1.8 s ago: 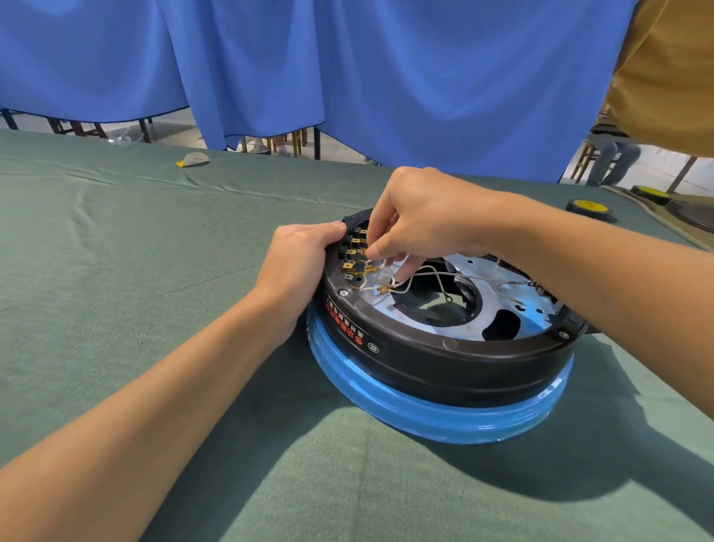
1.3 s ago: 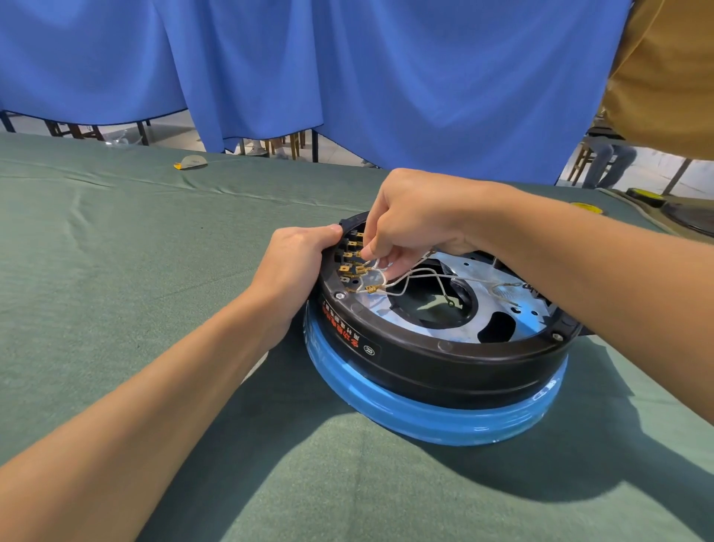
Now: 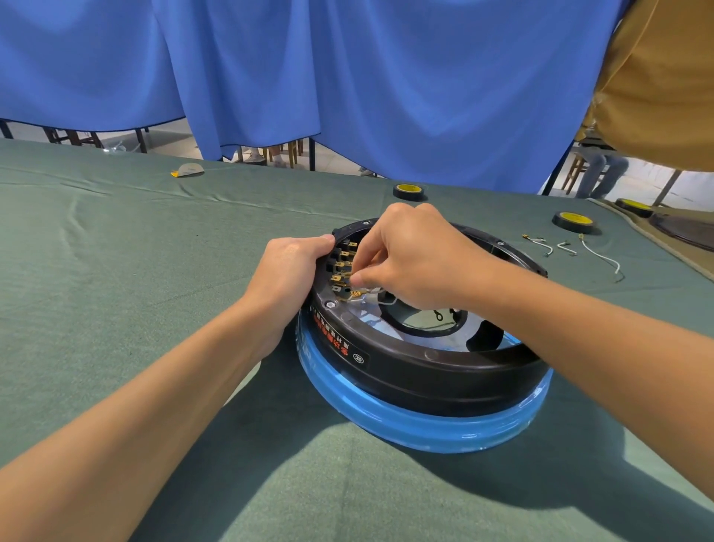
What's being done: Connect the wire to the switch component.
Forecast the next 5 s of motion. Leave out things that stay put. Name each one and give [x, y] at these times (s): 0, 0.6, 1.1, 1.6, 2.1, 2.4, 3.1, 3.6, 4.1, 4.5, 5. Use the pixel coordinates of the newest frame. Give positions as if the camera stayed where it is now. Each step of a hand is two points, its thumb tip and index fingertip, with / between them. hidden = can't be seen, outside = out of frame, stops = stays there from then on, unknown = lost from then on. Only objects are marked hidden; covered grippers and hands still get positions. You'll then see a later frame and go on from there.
white wire with brass terminals: [385, 297] [384, 299] [358, 295] [392, 297] [393, 294] [393, 294] [353, 293] [349, 291] stops
left hand: [331, 241]/[346, 262] [333, 240]/[346, 266] [332, 240]/[343, 266] [330, 227]/[333, 266] [328, 227]/[332, 260] [330, 227]/[333, 250] [326, 229]/[324, 260] [328, 232]/[320, 280] [297, 272]/[318, 247] [303, 271]/[318, 231] [311, 256]/[324, 201]
right hand: [342, 277]/[346, 277] [341, 273]/[343, 273] [343, 265]/[344, 259] [369, 252]/[364, 253] [360, 250]/[363, 242] [365, 249]/[360, 250] [342, 294]/[345, 290] [349, 278]/[350, 273] [342, 289]/[341, 292] [343, 287]/[361, 294] [344, 287]/[348, 291]

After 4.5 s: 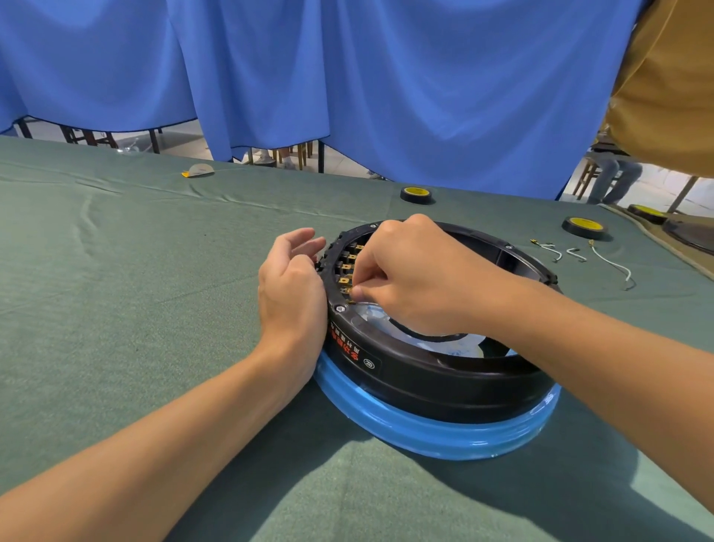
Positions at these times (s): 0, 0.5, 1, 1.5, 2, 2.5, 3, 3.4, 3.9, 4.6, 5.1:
round black and blue cooker base: [435, 342] [438, 341] [443, 343] [445, 344] [447, 342] [448, 342] [446, 341] [445, 341] [443, 335] [443, 336] [444, 330]
white wire with brass terminals: [350, 294] [350, 298] [409, 299] stops
left hand: [308, 272]/[324, 233] [317, 257]/[330, 203] [318, 275]/[347, 243] [319, 275]/[351, 243] [318, 274]/[349, 244] [320, 268]/[349, 238] [335, 240]/[348, 265] [343, 240]/[351, 240] [372, 258]/[393, 230] [472, 256]/[464, 214] [465, 254]/[467, 212]
right hand: [348, 288]/[365, 296] [348, 288]/[352, 292] [371, 273]/[353, 277] [372, 266]/[358, 282] [380, 261]/[361, 272] [377, 255]/[358, 270] [386, 257]/[379, 267] [395, 249]/[391, 262] [573, 277]/[561, 280] [584, 257]/[561, 258] [543, 251]/[544, 266]

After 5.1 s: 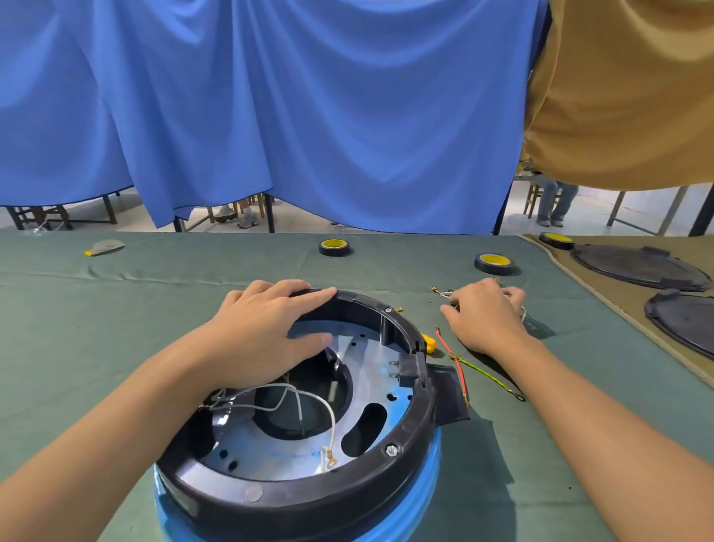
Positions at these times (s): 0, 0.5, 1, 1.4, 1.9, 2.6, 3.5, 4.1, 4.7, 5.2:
round black and blue cooker base: [301, 422] [301, 427] [303, 430] [303, 430] [303, 430] [303, 430] [314, 425] [316, 426] [315, 427] [311, 430]
bent white wire with brass terminals: [445, 294] [413, 277] [339, 292] [346, 295] [352, 290] [358, 322] [255, 341] [251, 341] [248, 338] [235, 337]
left hand: [333, 326]/[340, 277] [330, 307]/[331, 269] [304, 261]/[312, 262] [313, 259]/[317, 268] [320, 258]/[331, 260] [241, 269]/[250, 277] [208, 339]/[224, 307] stops
right hand: [445, 298]/[451, 312] [427, 264]/[429, 279] [364, 267]/[367, 283] [346, 248]/[343, 263] [327, 269]/[313, 269] [315, 308]/[312, 306] [254, 335]/[249, 337] [254, 337]/[244, 341] [250, 335]/[237, 340] [250, 331]/[225, 341]

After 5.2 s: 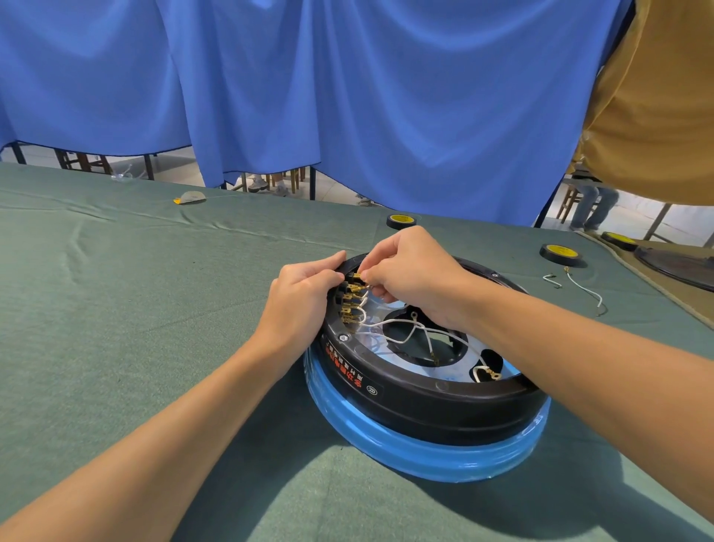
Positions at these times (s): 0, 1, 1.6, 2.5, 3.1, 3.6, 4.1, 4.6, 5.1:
bent white wire with brass terminals: [361, 280] [358, 280] [363, 277] [363, 280] [362, 280] [357, 283] [391, 290] stops
short white wire with brass terminals: [551, 280] [551, 280] [551, 280] [551, 280] [551, 280] [551, 280] [551, 280] [551, 280] [535, 292]
right hand: [371, 278]/[357, 282] [355, 283]/[358, 286] [357, 279]/[367, 284] [359, 284]/[374, 281] [358, 286]/[372, 283] [348, 285]/[362, 284] [543, 256]/[538, 261] [535, 284]/[542, 301] [547, 288]/[538, 290]

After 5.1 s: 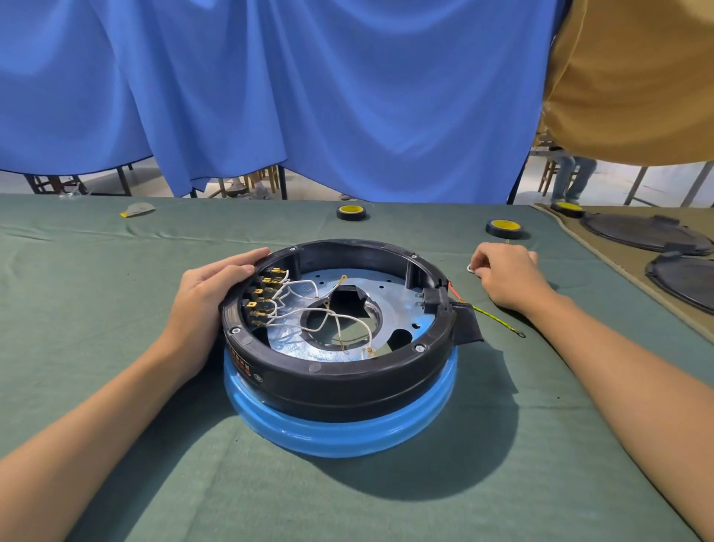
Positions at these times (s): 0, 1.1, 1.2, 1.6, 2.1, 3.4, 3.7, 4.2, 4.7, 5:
short white wire with brass terminals: [471, 269] [321, 264] [329, 268] [317, 271] [279, 286] [271, 304] [275, 295] [282, 306] [279, 306] [276, 304]
left hand: [249, 271]/[269, 251] [253, 271]/[270, 250] [255, 272]/[270, 250] [254, 271]/[270, 251] [252, 270]/[269, 252] [246, 270]/[267, 253] [246, 269]/[266, 251] [247, 270]/[266, 253] [245, 276]/[268, 302] [251, 271]/[276, 288]
right hand: [481, 264]/[472, 266] [303, 265]/[312, 260] [306, 260]/[307, 256] [322, 262]/[300, 269] [276, 278]/[274, 286] [257, 298]/[261, 302] [264, 291]/[270, 296] [261, 290]/[266, 296] [257, 287]/[261, 291] [252, 288]/[257, 291]

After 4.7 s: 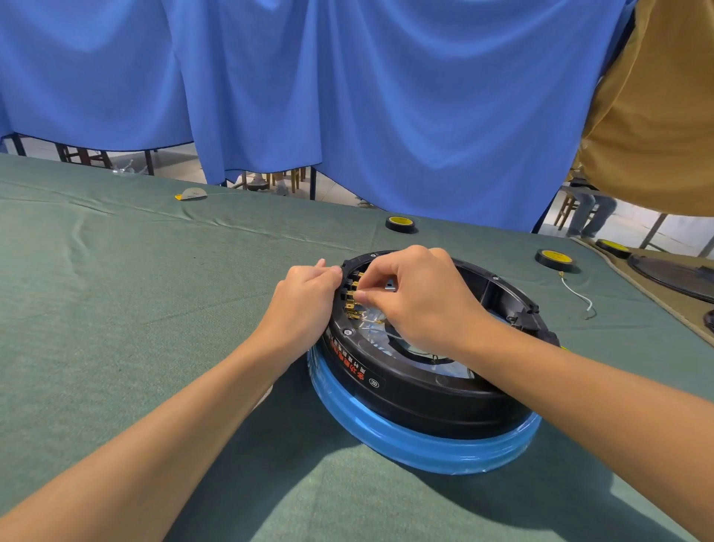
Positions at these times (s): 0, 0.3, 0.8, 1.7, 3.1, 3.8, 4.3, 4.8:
long white wire with brass terminals: [577, 294] [577, 294] [549, 268] [504, 226] [394, 242] [484, 283] [486, 284] [479, 279]
left hand: [337, 276]/[346, 303] [343, 272]/[355, 291] [342, 282]/[356, 232] [368, 273]/[388, 248] [362, 237]/[377, 242] [347, 269]/[356, 226] [348, 276]/[358, 275] [344, 273]/[344, 262]
right hand: [350, 288]/[352, 292] [347, 288]/[349, 292] [516, 242]/[510, 254] [513, 219]/[520, 241] [389, 248]/[377, 243] [365, 306]/[356, 310] [365, 308]/[358, 309] [357, 305]/[354, 305]

